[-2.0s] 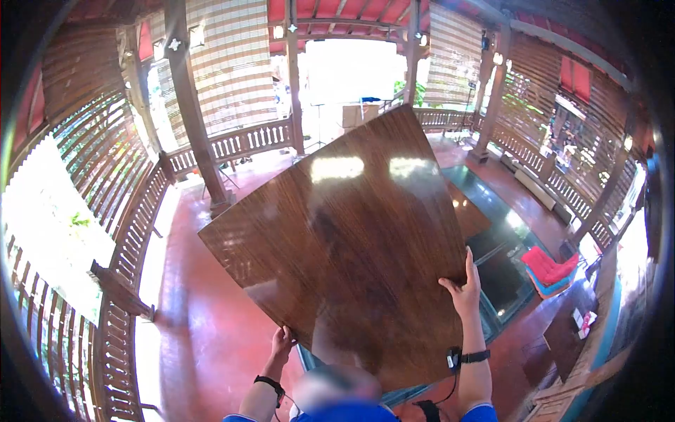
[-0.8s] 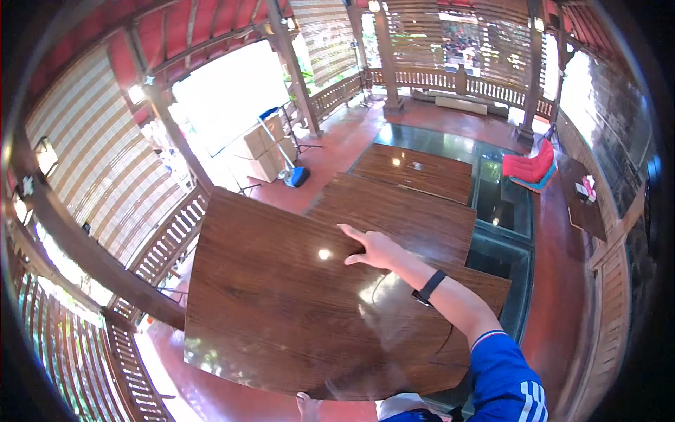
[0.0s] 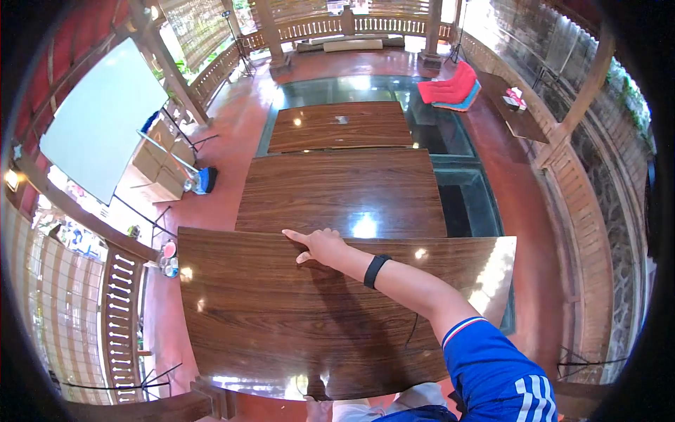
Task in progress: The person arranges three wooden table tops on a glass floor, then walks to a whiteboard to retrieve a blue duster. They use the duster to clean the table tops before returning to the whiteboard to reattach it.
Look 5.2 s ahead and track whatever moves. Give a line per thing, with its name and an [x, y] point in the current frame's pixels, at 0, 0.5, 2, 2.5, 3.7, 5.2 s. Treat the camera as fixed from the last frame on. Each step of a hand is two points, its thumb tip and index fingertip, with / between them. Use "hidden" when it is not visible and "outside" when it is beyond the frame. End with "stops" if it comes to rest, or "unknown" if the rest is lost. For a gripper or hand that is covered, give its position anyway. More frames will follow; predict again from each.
large wooden table top: [332, 314] [317, 322] [314, 312] [311, 310] [313, 306] [322, 294]
left hand: [307, 393]/[318, 391] [277, 388]/[292, 388] [283, 371]/[300, 374] [282, 369]/[297, 372] [282, 362]/[295, 368] unknown
right hand: [300, 261]/[287, 226] [269, 268]/[263, 242] [281, 256]/[278, 242] [281, 257]/[277, 243] [292, 255]/[289, 242] unknown

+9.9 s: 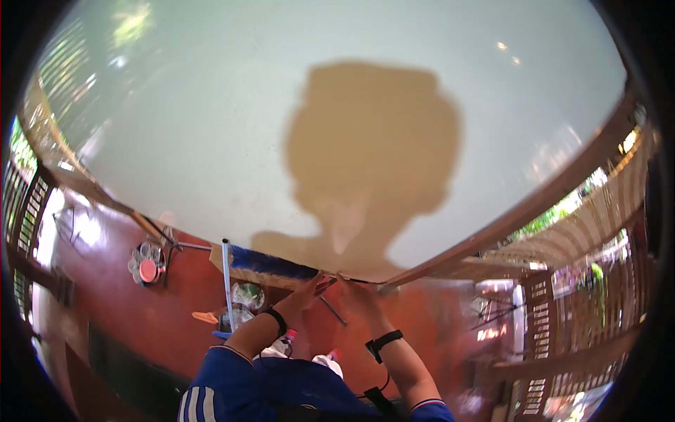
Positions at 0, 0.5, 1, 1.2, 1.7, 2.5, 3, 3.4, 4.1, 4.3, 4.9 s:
blue feather duster: [277, 266] [275, 265] [276, 254] [288, 246] [274, 264] outside outside outside outside outside outside
left hand: [321, 272]/[323, 274] [321, 271]/[322, 275] [329, 272]/[323, 275] [331, 272]/[325, 277] [336, 290]/[330, 295] outside outside unknown
right hand: [339, 294]/[341, 272] [342, 297]/[335, 272] [343, 295]/[334, 279] [350, 292]/[343, 275] [355, 302]/[350, 294] outside outside outside outside outside outside

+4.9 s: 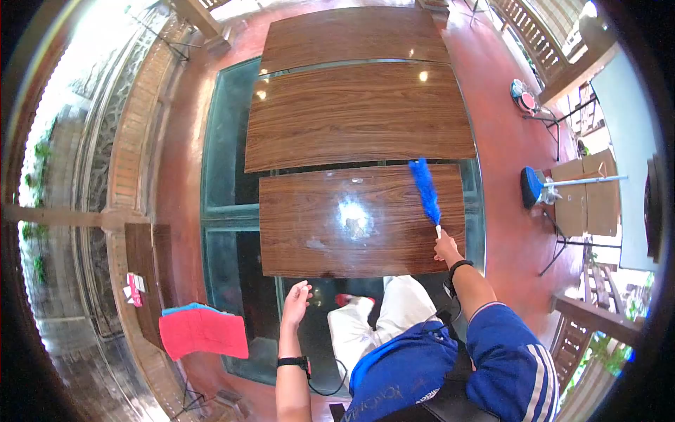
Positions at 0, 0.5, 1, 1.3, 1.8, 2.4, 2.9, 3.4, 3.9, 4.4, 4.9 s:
blue feather duster: [426, 193] [410, 208] [280, 214] [258, 228] [314, 188] [259, 228] [361, 198] [450, 191] [423, 205] [481, 217] [416, 216]
left hand: [305, 287]/[307, 283] [302, 253]/[294, 242] [289, 260]/[285, 249] [272, 263]/[266, 253] [273, 263]/[270, 255] [271, 251]/[267, 245] [336, 245]/[332, 236] [397, 238]/[394, 226] [399, 237]/[396, 223] [392, 248]/[390, 235] [383, 249]/[380, 237]
right hand: [438, 243]/[441, 233] [388, 253]/[400, 242] [308, 253]/[302, 235] [296, 245]/[289, 234] [314, 233]/[318, 216] [282, 248]/[288, 247] [382, 227]/[388, 238] [449, 227]/[447, 237] [435, 239]/[434, 249] [465, 243]/[457, 251] [429, 251]/[427, 262]

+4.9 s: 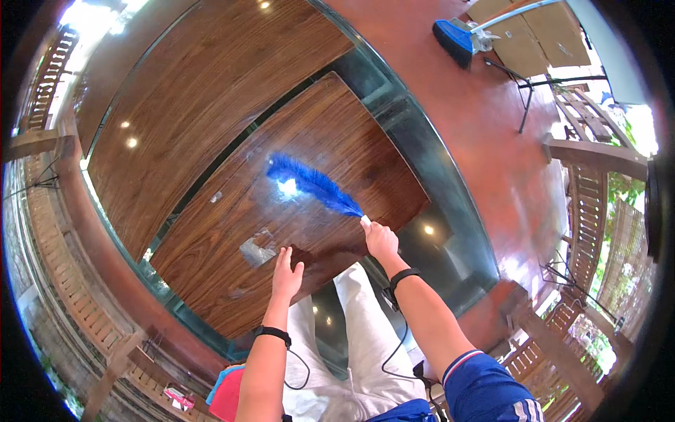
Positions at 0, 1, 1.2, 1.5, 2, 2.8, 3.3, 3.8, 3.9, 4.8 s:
blue feather duster: [316, 186] [404, 194] [441, 213] [416, 208] [257, 287] [242, 303] [331, 233] [249, 317] [245, 319] [240, 292]
left hand: [301, 263]/[288, 247] [303, 269]/[294, 254] [303, 273]/[295, 258] [284, 301]/[276, 287] [252, 334]/[245, 325] [255, 318]/[248, 305] [269, 324]/[260, 312] [271, 330]/[264, 320] [265, 333]/[258, 322] [237, 347]/[228, 339]
right hand: [364, 222]/[372, 233] [414, 244]/[414, 254] [434, 244]/[429, 254] [413, 256]/[411, 260] [304, 303]/[312, 303] [296, 328]/[301, 324] [361, 286]/[357, 269] [307, 331]/[290, 320] [298, 335]/[285, 324] [276, 327]/[263, 317]

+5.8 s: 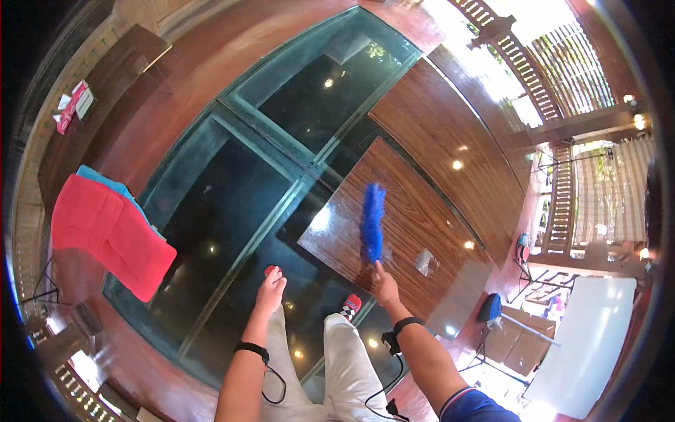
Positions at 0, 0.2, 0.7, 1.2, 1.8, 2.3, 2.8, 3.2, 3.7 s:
blue feather duster: [372, 224] [333, 255] [457, 277] [376, 317] [494, 272] [424, 332] [472, 290] [422, 348] [441, 331]
left hand: [283, 279]/[276, 268] [303, 294]/[294, 285] [363, 338]/[355, 329] [373, 364]/[365, 357] [444, 343]/[433, 337] [443, 345]/[430, 341] [426, 351]/[417, 346] [434, 351]/[425, 346] [436, 351]/[428, 346]
right hand: [376, 281]/[375, 263] [365, 301]/[356, 287] [449, 314]/[454, 303] [405, 341]/[400, 333] [490, 301]/[493, 292] [452, 343]/[446, 339] [471, 319]/[474, 310] [452, 351]/[445, 348] [463, 339]/[461, 334]

